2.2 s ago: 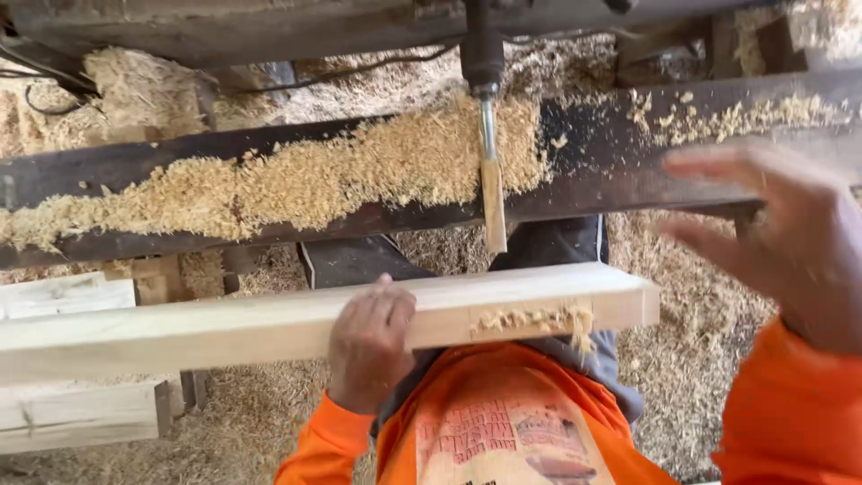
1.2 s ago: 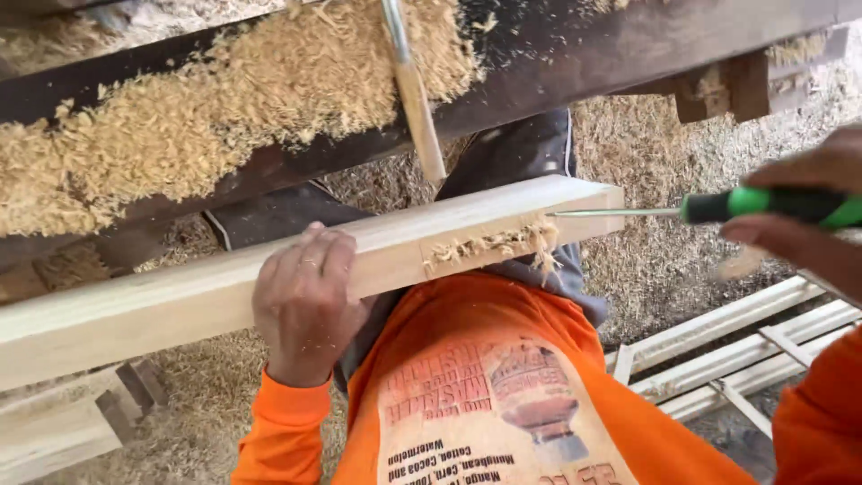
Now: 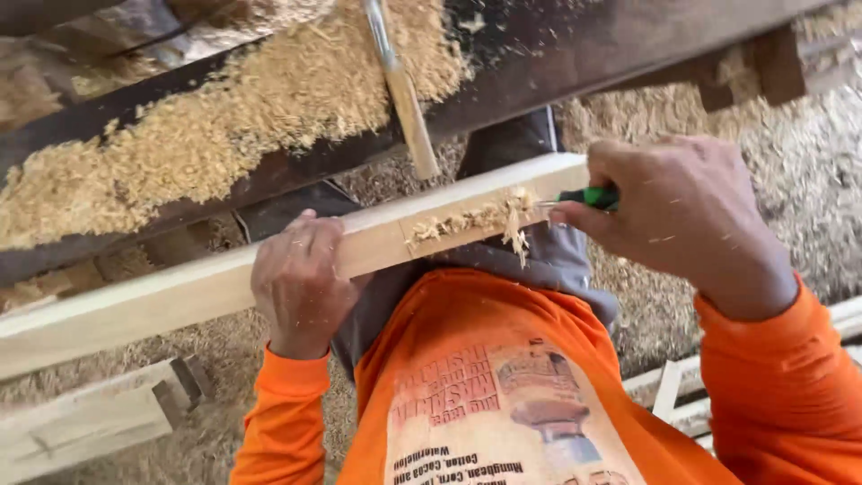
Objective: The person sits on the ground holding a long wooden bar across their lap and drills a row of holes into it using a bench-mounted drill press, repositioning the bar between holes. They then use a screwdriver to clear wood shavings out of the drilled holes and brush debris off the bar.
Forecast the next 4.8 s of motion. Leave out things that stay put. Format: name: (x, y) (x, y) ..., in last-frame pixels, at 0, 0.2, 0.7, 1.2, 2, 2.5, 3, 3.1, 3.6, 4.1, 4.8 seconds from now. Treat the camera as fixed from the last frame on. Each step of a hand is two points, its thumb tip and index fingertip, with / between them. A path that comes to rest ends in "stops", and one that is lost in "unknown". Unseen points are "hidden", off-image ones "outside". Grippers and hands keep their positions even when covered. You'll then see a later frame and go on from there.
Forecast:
long pale wooden plank: (245, 280) (242, 285) (258, 267) (262, 268) (242, 280) (229, 274) (238, 271) (244, 272) (241, 273) (245, 270) (238, 273)
green and black screwdriver: (576, 198) (577, 189) (572, 191) (574, 190) (562, 208) (553, 184) (613, 178) (613, 181) (533, 191) (544, 194) (492, 199)
left hand: (369, 239)/(335, 224) (369, 237)/(333, 223) (521, 221)/(525, 181) (377, 168)/(357, 161) (416, 259)/(372, 210) (408, 254)/(361, 215) (412, 249)/(363, 210) (409, 252)/(364, 213) (412, 244)/(364, 207) (406, 245)/(364, 220) (413, 244)/(371, 213)
right hand: (562, 204)/(613, 197) (567, 205)/(599, 187) (566, 213)/(597, 188) (569, 207)/(603, 188) (551, 217)/(599, 212) (536, 209)/(571, 177) (608, 209)/(628, 160) (600, 211)/(627, 171) (521, 205)/(547, 175) (533, 210)/(557, 176) (489, 225)/(516, 193)

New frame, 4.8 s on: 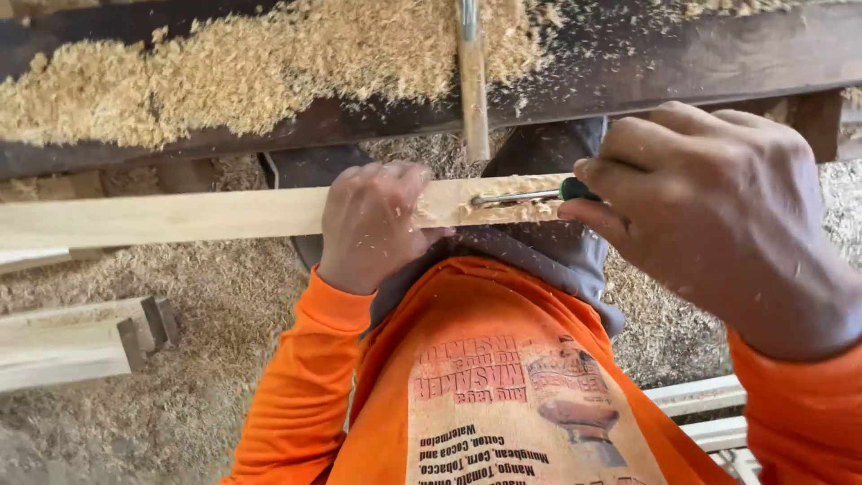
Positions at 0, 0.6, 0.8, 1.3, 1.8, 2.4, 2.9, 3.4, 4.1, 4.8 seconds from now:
long pale wooden plank: (283, 213) (274, 217) (284, 227) (290, 222) (270, 232) (297, 214) (296, 214) (289, 233) (301, 221) (298, 215)
green and black screwdriver: (572, 190) (519, 201) (498, 206) (409, 232) (384, 240) (451, 226) (528, 209) (476, 193) (632, 206) (636, 205)
left hand: (456, 225)/(422, 185) (452, 224)/(428, 175) (435, 231)/(403, 202) (381, 220)/(365, 202) (388, 198)/(380, 182) (419, 230)/(364, 196) (423, 226)/(367, 205) (387, 225)/(357, 203) (407, 233)/(359, 197) (418, 230)/(361, 201)
right hand: (563, 215)/(598, 189) (483, 155)/(499, 223) (456, 219)/(487, 237) (371, 220)/(406, 245) (332, 254)/(358, 248) (459, 200)/(490, 243) (517, 196)/(505, 226) (429, 188)/(447, 216) (715, 192)/(651, 218) (641, 213)/(663, 235)

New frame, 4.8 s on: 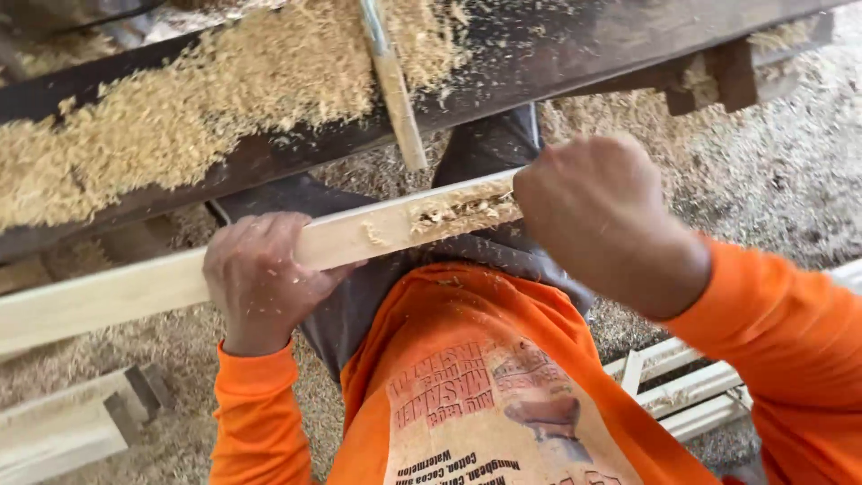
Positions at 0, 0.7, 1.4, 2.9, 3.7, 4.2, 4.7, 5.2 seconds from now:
long pale wooden plank: (242, 263) (237, 269) (235, 261) (229, 273) (223, 277) (233, 270) (220, 279) (221, 277)
green and black screwdriver: (565, 199) (573, 195) (552, 196) (508, 208) (541, 206) (547, 199) (548, 204) (547, 197)
right hand: (577, 204)/(599, 221) (555, 210)/(587, 197) (539, 218)/(557, 188) (510, 236)/(522, 207) (540, 223)/(553, 201) (548, 217)/(575, 202) (545, 212)/(567, 195) (552, 211)/(554, 193)

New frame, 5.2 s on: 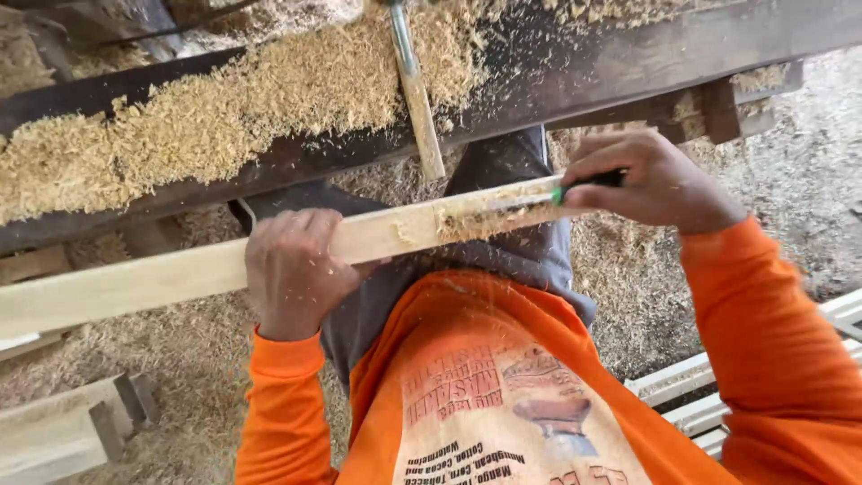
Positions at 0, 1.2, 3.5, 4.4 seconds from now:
long pale wooden plank: (263, 260) (272, 251) (226, 245) (292, 227)
green and black screwdriver: (560, 195) (545, 205) hidden hidden
left hand: (393, 254)/(331, 234) (390, 239)/(331, 229) (372, 249)/(325, 227) (161, 309)/outside
right hand: (565, 208)/(567, 192) (545, 217)/(552, 196) outside (607, 189)/(580, 152)

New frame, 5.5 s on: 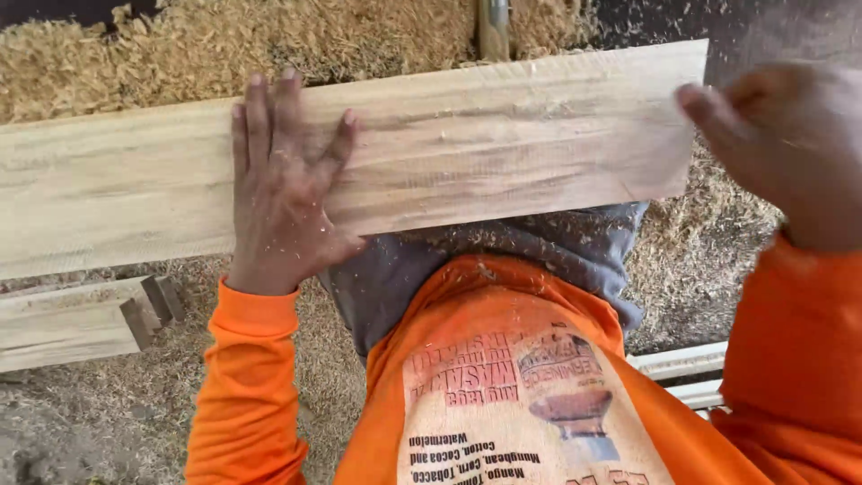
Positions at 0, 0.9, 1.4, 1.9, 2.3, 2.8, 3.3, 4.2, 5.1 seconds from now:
long pale wooden plank: (310, 166) (323, 167) (323, 167) (323, 167) (301, 131) (323, 173) (332, 139) (337, 155) (333, 166)
left hand: (375, 236)/(358, 117) (409, 269)/(395, 253) (455, 299)/(428, 266) (377, 292)/(359, 278) (445, 236)/(372, 113) (423, 214)/(373, 140) (399, 182)/(372, 110) (416, 197)/(366, 128) (420, 193)/(336, 89)
right hand: (683, 117)/(720, 150) (527, 282)/(521, 248) (559, 262)/(567, 227) (705, 190)/(701, 212) (780, 20)/outside (688, 114)/(705, 101) (728, 62)/(746, 10) (714, 97)/(726, 79) (684, 94)/(697, 80)

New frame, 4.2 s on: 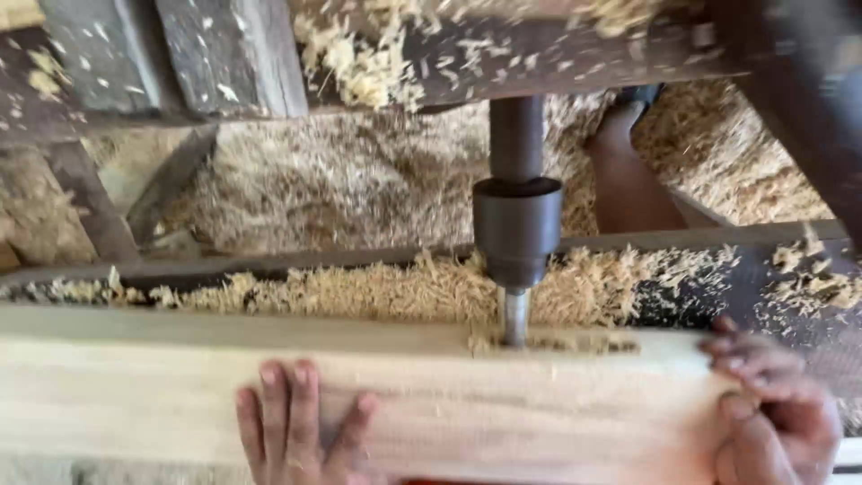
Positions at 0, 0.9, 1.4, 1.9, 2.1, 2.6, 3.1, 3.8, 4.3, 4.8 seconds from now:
long pale wooden plank: (330, 397) (324, 419) (289, 424) (300, 403) (290, 388) (282, 398) (317, 434) (302, 416) (315, 434) (303, 416)
left hand: (402, 456)/(358, 380) (405, 455)/(328, 364) (373, 444)/(310, 373) (382, 431)/(292, 359) (364, 432)/(294, 380) (360, 429)/(295, 382) (411, 472)/(337, 391) (392, 461)/(335, 391) outside/(362, 407) (405, 458)/(357, 389)
right hand: (729, 386)/(744, 378) (696, 376)/(711, 377) (679, 355)/(685, 363) (660, 349)/(667, 346) (653, 342)/(659, 348) (669, 329)/(685, 339) (709, 381)/(725, 385) (673, 389)/(692, 403) (738, 413)/(756, 418) (712, 387)/(728, 394)

